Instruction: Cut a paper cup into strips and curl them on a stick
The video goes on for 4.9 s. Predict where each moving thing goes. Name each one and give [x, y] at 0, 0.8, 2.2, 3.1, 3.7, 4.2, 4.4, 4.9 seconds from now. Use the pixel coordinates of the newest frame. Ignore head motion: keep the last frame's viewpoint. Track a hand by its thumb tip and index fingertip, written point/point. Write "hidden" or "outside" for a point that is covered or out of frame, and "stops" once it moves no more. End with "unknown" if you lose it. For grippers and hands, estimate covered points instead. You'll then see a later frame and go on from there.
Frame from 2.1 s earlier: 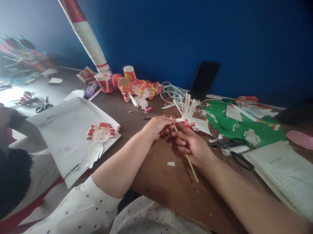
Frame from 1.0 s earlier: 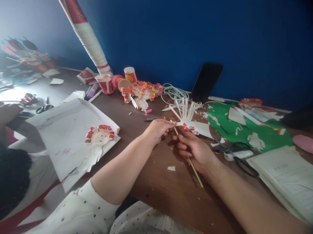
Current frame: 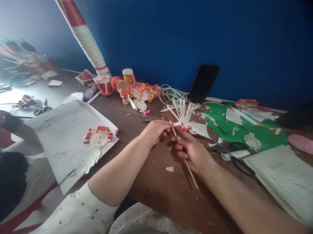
right hand: [175, 138]/[174, 127] [174, 138]/[175, 126] [175, 139]/[174, 127] [175, 139]/[173, 128] [175, 139]/[173, 129] [175, 139]/[173, 132] stops

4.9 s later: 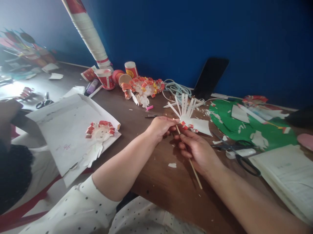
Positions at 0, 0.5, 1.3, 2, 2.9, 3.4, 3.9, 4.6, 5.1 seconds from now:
thin wooden stick: [189, 157] [189, 158] [190, 157] [189, 156] [188, 156] [188, 156] [187, 155] [189, 155] [190, 134]
right hand: [179, 136]/[176, 130] [178, 136]/[176, 125] [179, 136]/[177, 124] [179, 136]/[177, 125] [178, 135]/[176, 129] [177, 135]/[176, 131] [177, 135]/[176, 131] [178, 135]/[177, 131] [187, 134]/[183, 127]

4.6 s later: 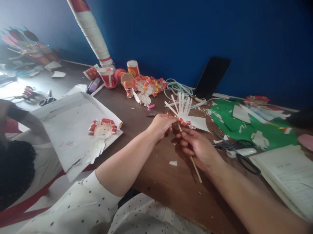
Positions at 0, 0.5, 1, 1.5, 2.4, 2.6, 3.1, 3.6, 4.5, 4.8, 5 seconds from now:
thin wooden stick: [190, 153] [191, 133] [200, 139] [196, 144] [187, 145] [187, 145] [189, 146] [189, 147] [190, 148] stops
white and red paper cup cutout with strips: [184, 114] [188, 115] [187, 117] [189, 111] [190, 113] [191, 113] [191, 113] [191, 113] [192, 112] [192, 111] [192, 108]
left hand: [179, 118]/[176, 121] [182, 114]/[177, 122] [169, 115]/[170, 117] [175, 116]/[176, 121] [170, 115]/[171, 118] [169, 115]/[171, 117] [170, 118]/[171, 118] [171, 118]/[173, 119] [173, 117]/[174, 118] stops
right hand: [179, 133]/[178, 130] [188, 133]/[184, 126] [208, 144]/[198, 142] [186, 130]/[183, 131] [175, 127]/[174, 121] [176, 128]/[174, 119] [178, 128]/[175, 118] stops

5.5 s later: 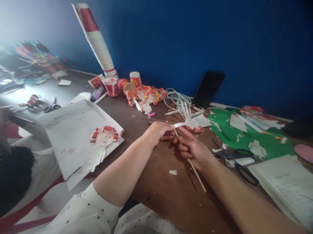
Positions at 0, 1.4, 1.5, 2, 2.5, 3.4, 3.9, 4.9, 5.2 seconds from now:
left hand: [174, 127]/[175, 128] [175, 128]/[175, 129] [175, 128]/[175, 129] [175, 127]/[176, 129] [177, 126]/[175, 130] [179, 124]/[174, 130] [178, 125]/[175, 129] stops

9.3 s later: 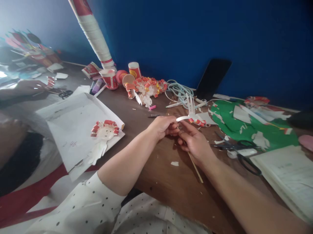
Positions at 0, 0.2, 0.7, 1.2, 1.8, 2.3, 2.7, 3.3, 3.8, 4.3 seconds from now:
thin wooden stick: [190, 155] [190, 155] [191, 155] [191, 155] [190, 154] [190, 155] [190, 155] [190, 154] [192, 153] [206, 144]
right hand: [177, 131]/[178, 120] [178, 131]/[179, 119] [179, 131]/[179, 119] [179, 131]/[178, 119] [179, 130]/[180, 117] [178, 131]/[178, 119] [178, 131]/[178, 119] [179, 130]/[180, 118] [180, 130]/[181, 118] [196, 122]/[195, 112]

